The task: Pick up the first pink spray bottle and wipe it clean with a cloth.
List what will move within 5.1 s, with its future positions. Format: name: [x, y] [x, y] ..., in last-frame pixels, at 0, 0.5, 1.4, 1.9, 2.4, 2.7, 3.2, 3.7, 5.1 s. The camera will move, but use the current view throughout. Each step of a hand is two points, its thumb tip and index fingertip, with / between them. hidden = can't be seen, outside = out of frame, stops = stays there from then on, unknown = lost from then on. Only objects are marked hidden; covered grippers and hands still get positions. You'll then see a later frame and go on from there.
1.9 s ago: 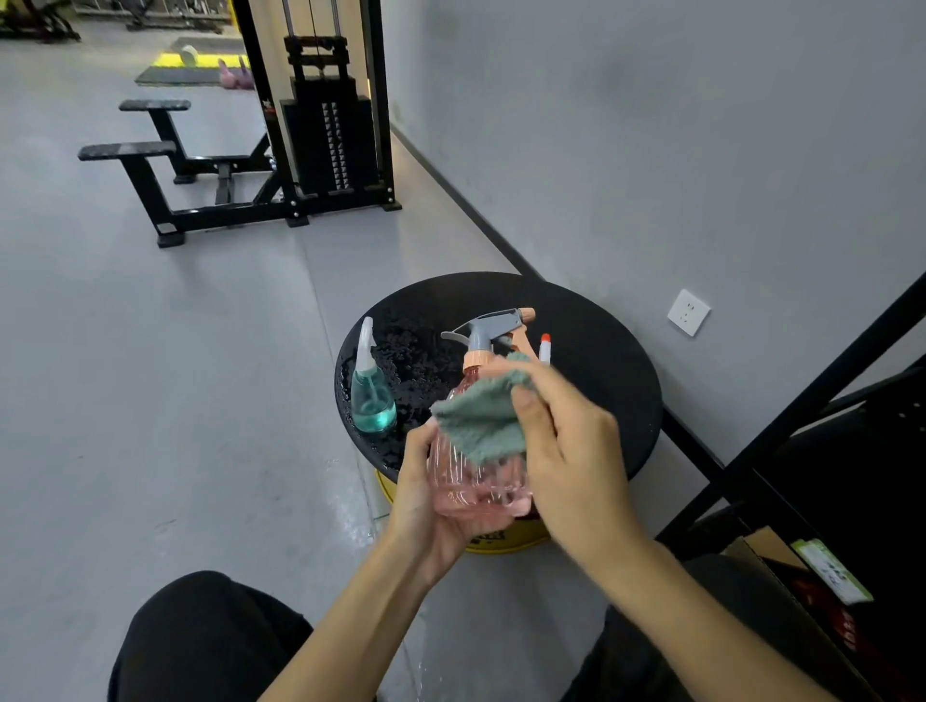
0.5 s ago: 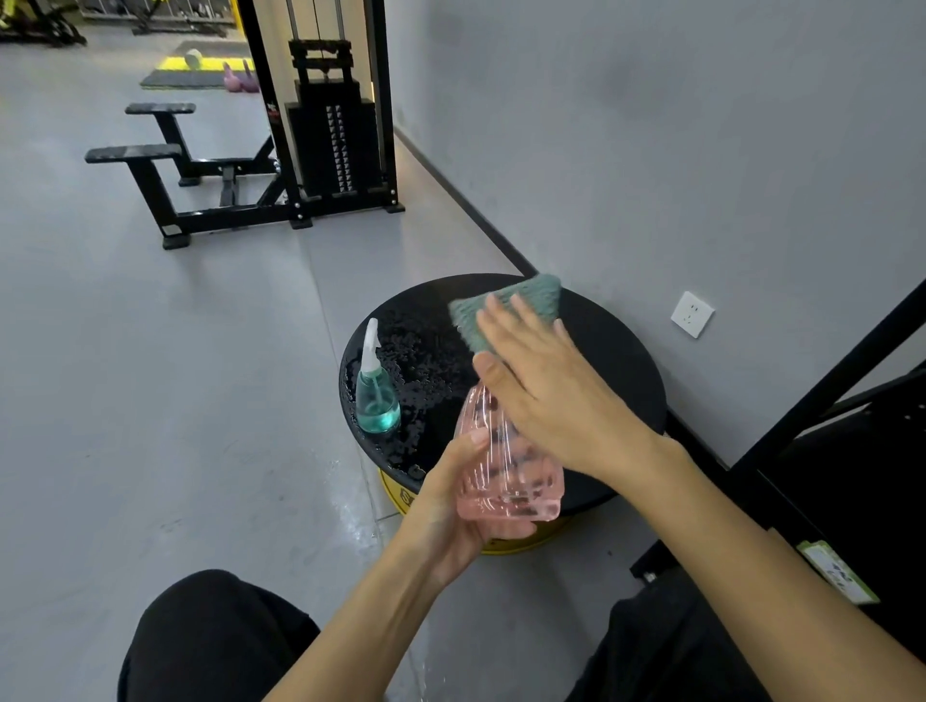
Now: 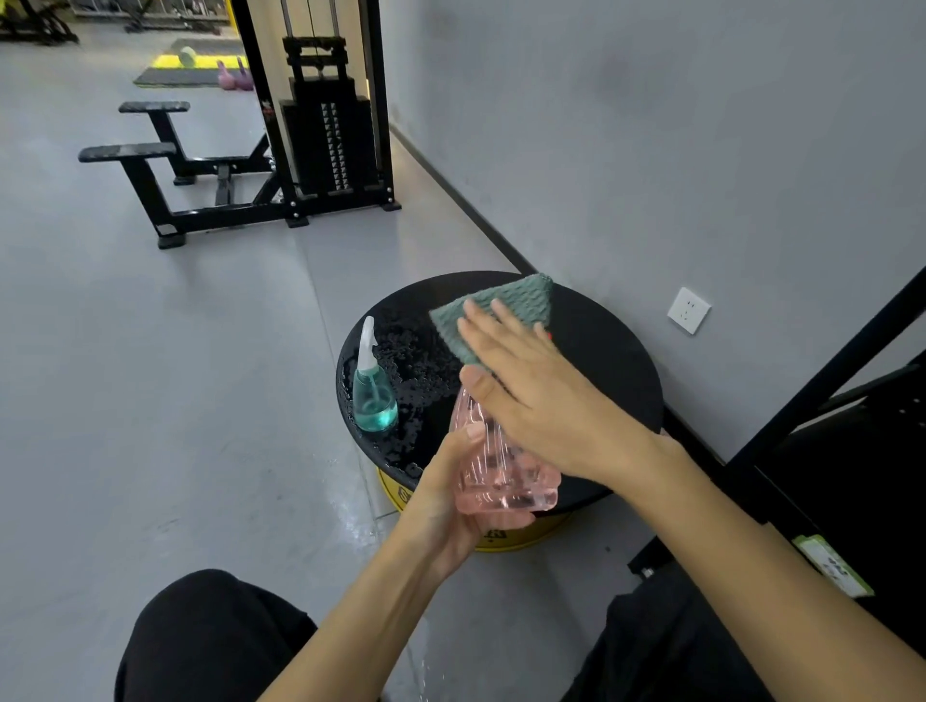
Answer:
pink spray bottle with grey and peach trigger: [502, 420] [506, 421] [507, 421] [512, 423] [516, 423] [506, 418] [500, 418] [520, 434] [514, 430]
green cleaning cloth: [492, 314] [494, 327] [503, 332] [506, 329] [524, 314] [524, 336] [513, 338] [522, 332] [509, 328]
left hand: [509, 441]/[539, 430] [516, 450]/[544, 438] [517, 441]/[548, 435] [521, 451]/[554, 445] [523, 452]/[560, 441] [510, 443]/[547, 432] [502, 439]/[541, 422] [521, 451]/[559, 445] [517, 458]/[553, 446]
right hand: [462, 367]/[462, 308] [485, 366]/[464, 325] [496, 371]/[472, 334] [496, 362]/[478, 321] [506, 345]/[510, 288] [504, 381]/[509, 315] [514, 384]/[515, 321] [472, 371]/[473, 320] [510, 361]/[485, 328]

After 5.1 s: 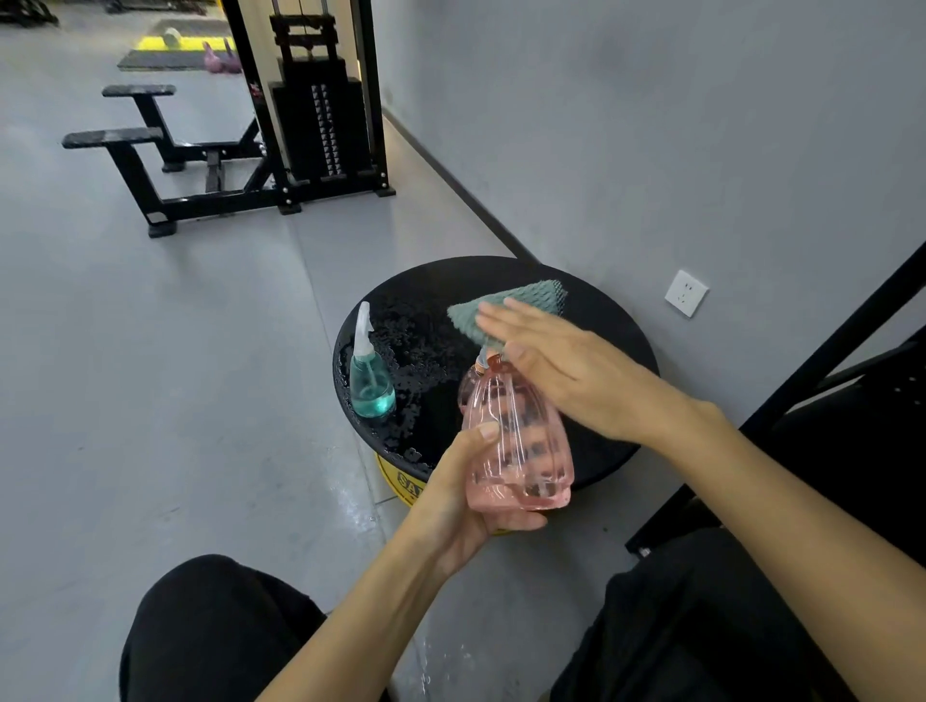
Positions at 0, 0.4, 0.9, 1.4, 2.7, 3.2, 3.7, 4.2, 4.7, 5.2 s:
pink spray bottle with grey and peach trigger: [512, 411] [507, 413] [504, 417] [510, 420] [507, 431] [510, 430] [506, 426] [505, 429] [511, 427] [494, 422]
green cleaning cloth: [506, 308] [499, 315] [505, 320] [503, 320] [497, 332] [507, 327] [499, 328] [501, 327] [478, 326] [470, 376]
left hand: [515, 438]/[551, 426] [520, 440]/[551, 430] [515, 454]/[548, 436] [518, 454]/[550, 434] [523, 464]/[556, 449] [528, 465]/[557, 450] [507, 455]/[545, 445] [499, 452]/[542, 439] [522, 459]/[544, 437] [490, 441]/[530, 438]
right hand: [508, 341]/[482, 309] [504, 351]/[471, 325] [512, 356]/[487, 316] [516, 357]/[513, 293] [483, 375]/[455, 345] [487, 361]/[466, 322] [481, 370]/[460, 325] [493, 366]/[466, 326] [498, 349]/[475, 322] [501, 391]/[466, 381]

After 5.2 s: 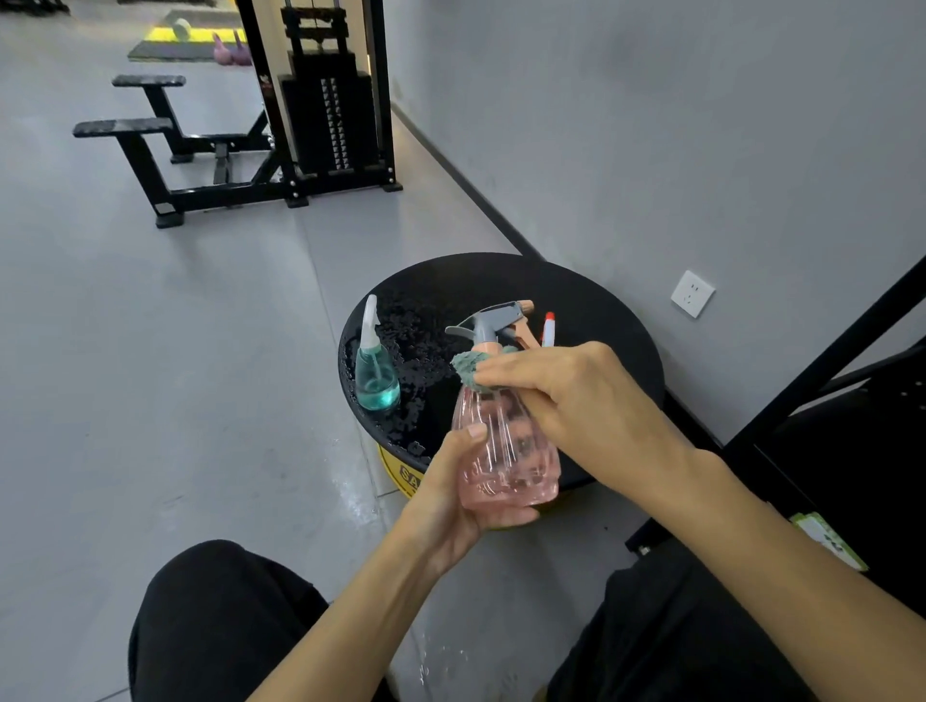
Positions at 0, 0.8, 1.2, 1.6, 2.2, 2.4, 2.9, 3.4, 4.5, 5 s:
pink spray bottle with grey and peach trigger: [502, 414] [502, 412] [485, 414] [481, 410] [485, 399] [486, 404] [485, 403] [488, 403] [487, 408] [490, 412]
green cleaning cloth: [479, 368] [492, 360] [479, 412] [471, 405] [485, 398] [487, 383] [488, 397] [489, 392] [490, 406] [494, 417]
left hand: [498, 433]/[537, 431] [463, 403]/[530, 406] [436, 402]/[513, 396] [455, 405]/[507, 392] [498, 439]/[501, 385] [503, 443]/[512, 401] [492, 434]/[516, 409] [511, 447]/[517, 408] [499, 442]/[526, 424] [495, 442]/[522, 418]
right hand: [509, 384]/[475, 373] [476, 401]/[486, 321] [448, 472]/[460, 374] [446, 451]/[455, 357] [461, 440]/[470, 352] [476, 410]/[482, 335] [475, 423]/[476, 350] [480, 422]/[481, 349] [474, 430]/[480, 356] [468, 450]/[481, 367]

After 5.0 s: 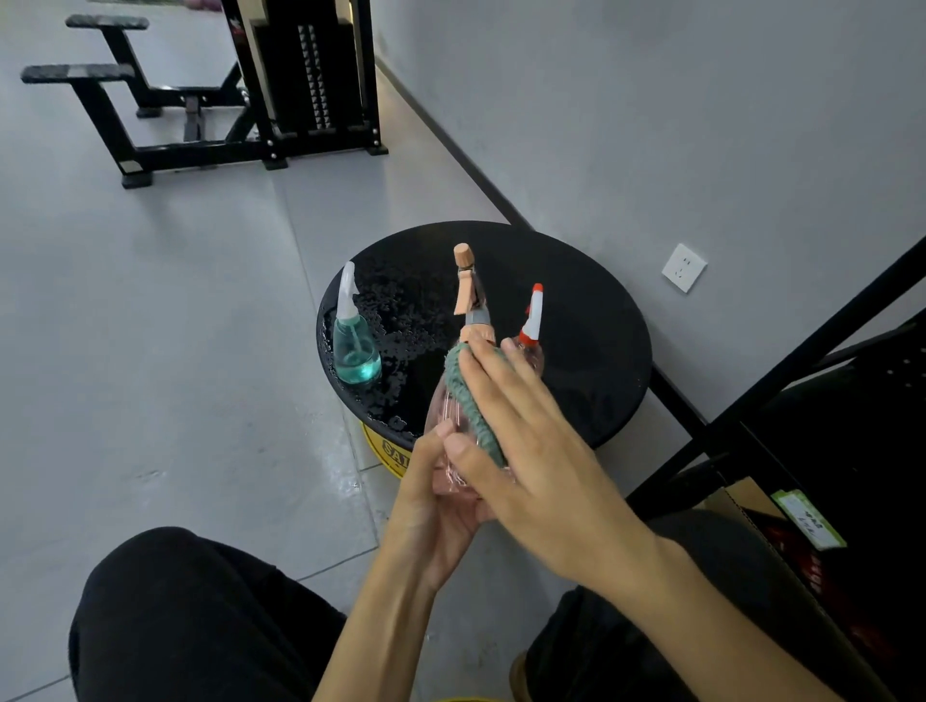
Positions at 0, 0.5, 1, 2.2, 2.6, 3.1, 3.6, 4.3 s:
pink spray bottle with grey and peach trigger: [469, 388] [458, 391] [464, 396] [472, 405] [473, 409] [490, 413] [489, 419] [494, 427]
green cleaning cloth: [472, 394] [458, 408] [461, 384] [467, 411] [469, 380] [475, 291] [485, 307] [493, 313]
left hand: [473, 421]/[503, 394] [428, 409]/[478, 393] [441, 411]/[490, 401] [439, 416]/[491, 416] [442, 411]/[506, 421] [456, 405]/[521, 420] [491, 435]/[526, 418] [501, 470]/[540, 449]
right hand: [442, 429]/[459, 339] [436, 452]/[446, 358] [441, 420]/[456, 331] [429, 459]/[418, 377] [464, 420]/[455, 339] [494, 321]/[474, 266] [441, 335]/[465, 264] [448, 358]/[446, 300]

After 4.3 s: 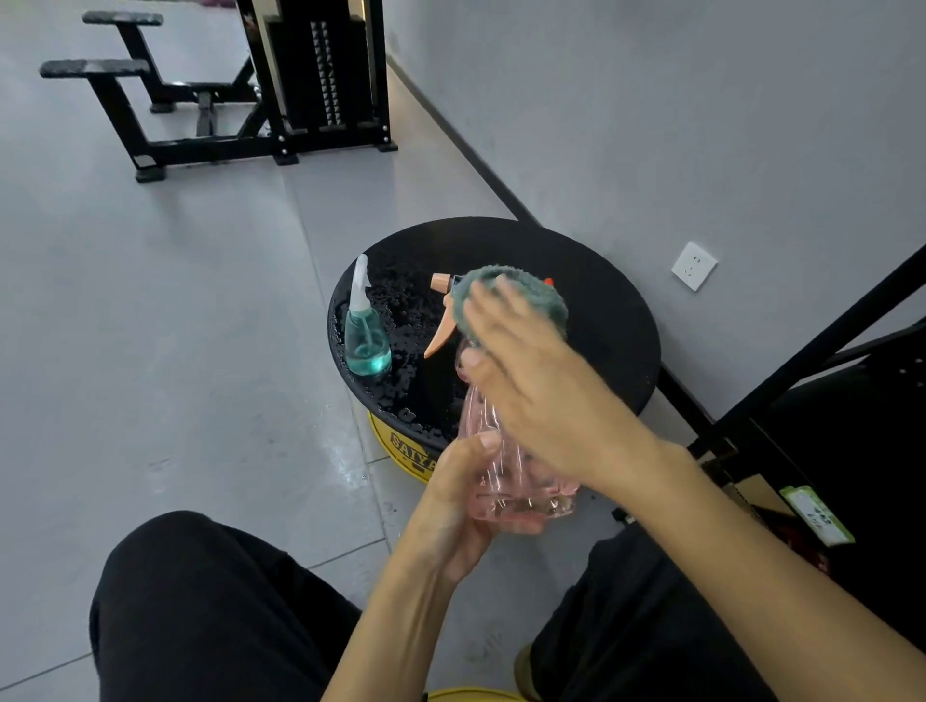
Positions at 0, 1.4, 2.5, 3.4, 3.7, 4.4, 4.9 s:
pink spray bottle with grey and peach trigger: [509, 412] [509, 417] [522, 425] [500, 416] [488, 409] [502, 413] [495, 408]
green cleaning cloth: [509, 301] [503, 317] [507, 308] [493, 329] [500, 339] [523, 373] [495, 393]
left hand: [516, 453]/[553, 435] [522, 457]/[551, 438] [550, 455]/[558, 436] [513, 461]/[543, 436] [493, 440]/[529, 429] [514, 455]/[530, 416] [515, 461]/[530, 426]
right hand: [465, 344]/[463, 289] [480, 367]/[465, 318] [470, 347]/[454, 304] [483, 383]/[472, 330] [490, 411]/[473, 375] [491, 379]/[479, 374] [502, 383]/[499, 323]

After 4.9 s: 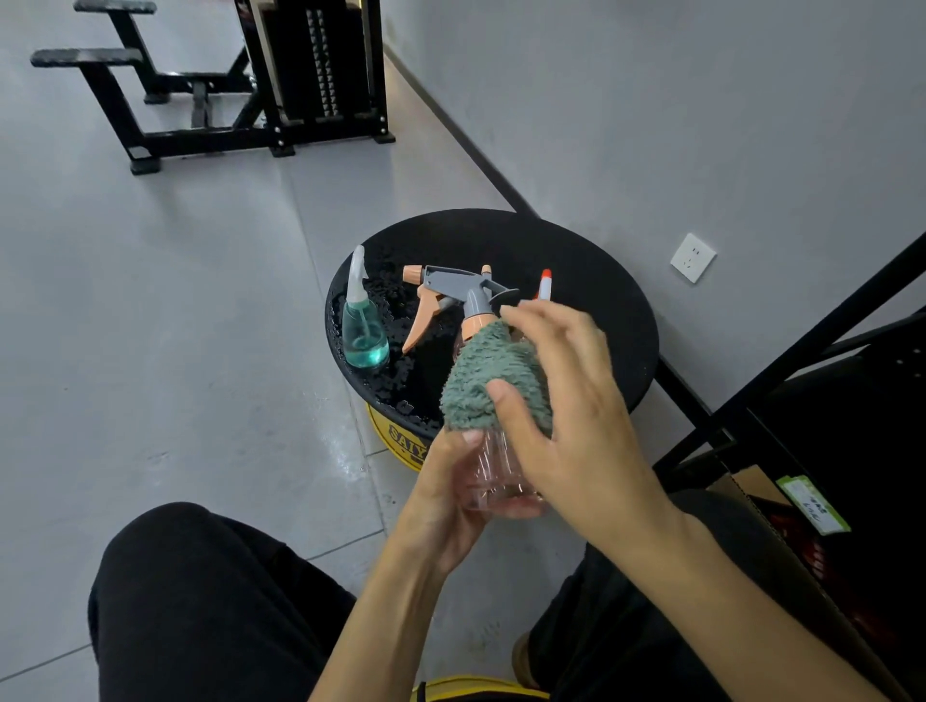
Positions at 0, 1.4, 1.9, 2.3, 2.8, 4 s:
green cleaning cloth: [492, 381] [489, 390] [494, 391] [481, 374] [480, 366] [473, 381]
left hand: [511, 448]/[527, 415] [442, 393]/[506, 391] [483, 425]/[521, 401] [466, 396]/[510, 388] [461, 401]/[516, 401] [444, 400]/[497, 404]
right hand: [498, 371]/[496, 311] [451, 434]/[439, 353] [466, 419]/[458, 349] [486, 393]/[474, 322] [493, 373]/[483, 308] [480, 403]/[461, 339]

